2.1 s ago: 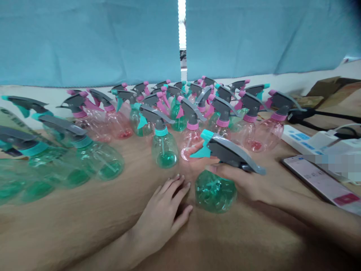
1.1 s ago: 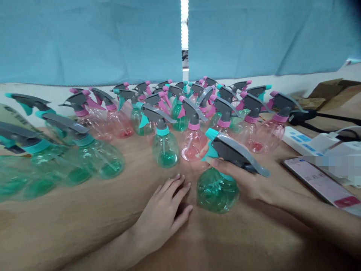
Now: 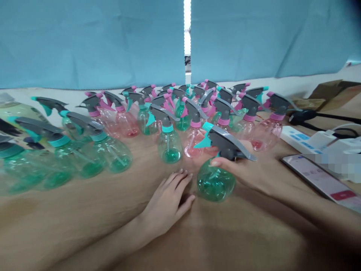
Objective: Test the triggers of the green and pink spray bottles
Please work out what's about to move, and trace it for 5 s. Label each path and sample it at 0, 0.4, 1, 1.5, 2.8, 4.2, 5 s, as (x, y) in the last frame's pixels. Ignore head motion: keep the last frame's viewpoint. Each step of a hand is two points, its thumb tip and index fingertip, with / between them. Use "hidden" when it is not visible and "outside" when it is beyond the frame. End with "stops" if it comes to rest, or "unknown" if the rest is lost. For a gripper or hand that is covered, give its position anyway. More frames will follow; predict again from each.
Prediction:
green spray bottle: (218, 170) (216, 169) (139, 160) (139, 146) (138, 143) stops
green spray bottle: (169, 139) (169, 139) (169, 139) (169, 139) (165, 140) (219, 193) (216, 172)
left hand: (193, 197)/(192, 177) (184, 204)/(186, 187) (137, 222)/(144, 205) (137, 223)/(144, 205) (136, 218)/(143, 200) (217, 220)/(210, 175) (193, 198)/(192, 171)
right hand: (207, 160)/(215, 156) (218, 182)/(219, 161) (124, 169)/(139, 151) (129, 150)/(138, 137) (164, 142)/(175, 129) (212, 192)/(212, 162) (201, 154)/(195, 149)

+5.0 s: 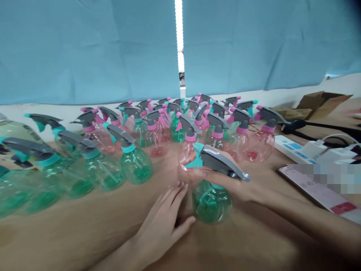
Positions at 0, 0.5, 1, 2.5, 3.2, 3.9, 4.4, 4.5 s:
green spray bottle: (212, 191) (213, 184) (211, 182) (214, 185) stops
right hand: (197, 173)/(190, 166) (201, 170)/(200, 171) (202, 168)/(209, 172) (207, 176)/(190, 163) (199, 179)/(191, 164) (199, 168)/(204, 169) (201, 168)/(190, 162) (200, 170)/(190, 161)

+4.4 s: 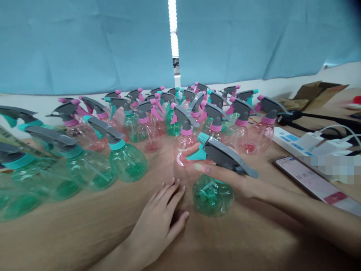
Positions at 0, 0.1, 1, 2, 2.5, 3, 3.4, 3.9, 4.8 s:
right hand: (198, 167)/(186, 159) (197, 169)/(185, 158) (196, 168)/(189, 153) (197, 167)/(187, 156) (195, 164)/(206, 167) (198, 171)/(189, 165) (195, 171)/(182, 150) (195, 175)/(185, 164) unknown

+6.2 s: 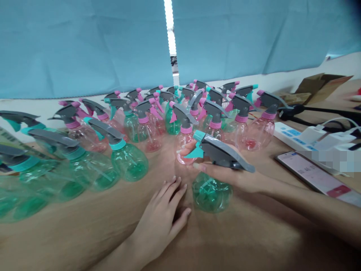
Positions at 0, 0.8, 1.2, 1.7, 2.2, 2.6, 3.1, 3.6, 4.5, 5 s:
right hand: (196, 169)/(182, 150) (199, 161)/(215, 164) (196, 165)/(191, 146) (196, 169)/(186, 149) (196, 169)/(187, 146) (196, 167)/(186, 148) (196, 172)/(187, 149) (195, 171)/(186, 145) unknown

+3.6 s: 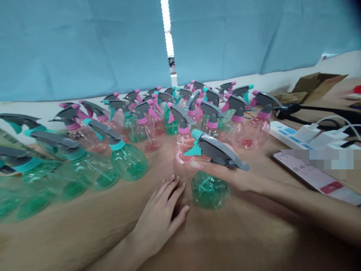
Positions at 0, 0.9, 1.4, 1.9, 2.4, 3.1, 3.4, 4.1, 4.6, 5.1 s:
green spray bottle: (211, 178) (211, 180) (211, 181) (214, 182) (214, 181) (193, 193) (172, 193) (156, 172) (152, 155) (152, 149)
left hand: (185, 207)/(186, 185) (186, 206)/(185, 186) (186, 206)/(185, 186) (185, 206)/(185, 186) (185, 205)/(185, 185) (179, 211)/(181, 195) (161, 222)/(169, 207) (151, 232)/(161, 221) (150, 230)/(159, 214) (150, 229)/(158, 210)

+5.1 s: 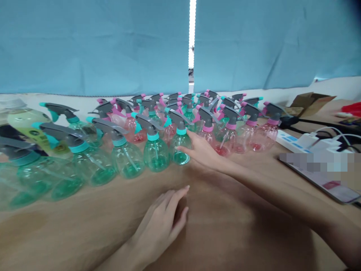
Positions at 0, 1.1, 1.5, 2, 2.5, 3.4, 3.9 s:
pink spray bottle: (208, 134) (208, 136) (223, 162) (245, 171) (245, 164) (227, 152) (227, 152)
left hand: (183, 207)/(190, 191) (187, 186)/(188, 170) (219, 189)/(203, 158) (241, 193)/(220, 162) (236, 189)/(223, 162) (204, 190)/(205, 173) (206, 191)/(207, 175)
right hand: (177, 148)/(178, 132) (202, 141)/(208, 130) (223, 174)/(221, 150) (232, 153)/(227, 137) (232, 142)/(230, 142) (217, 142)/(216, 144) (218, 147)/(211, 140)

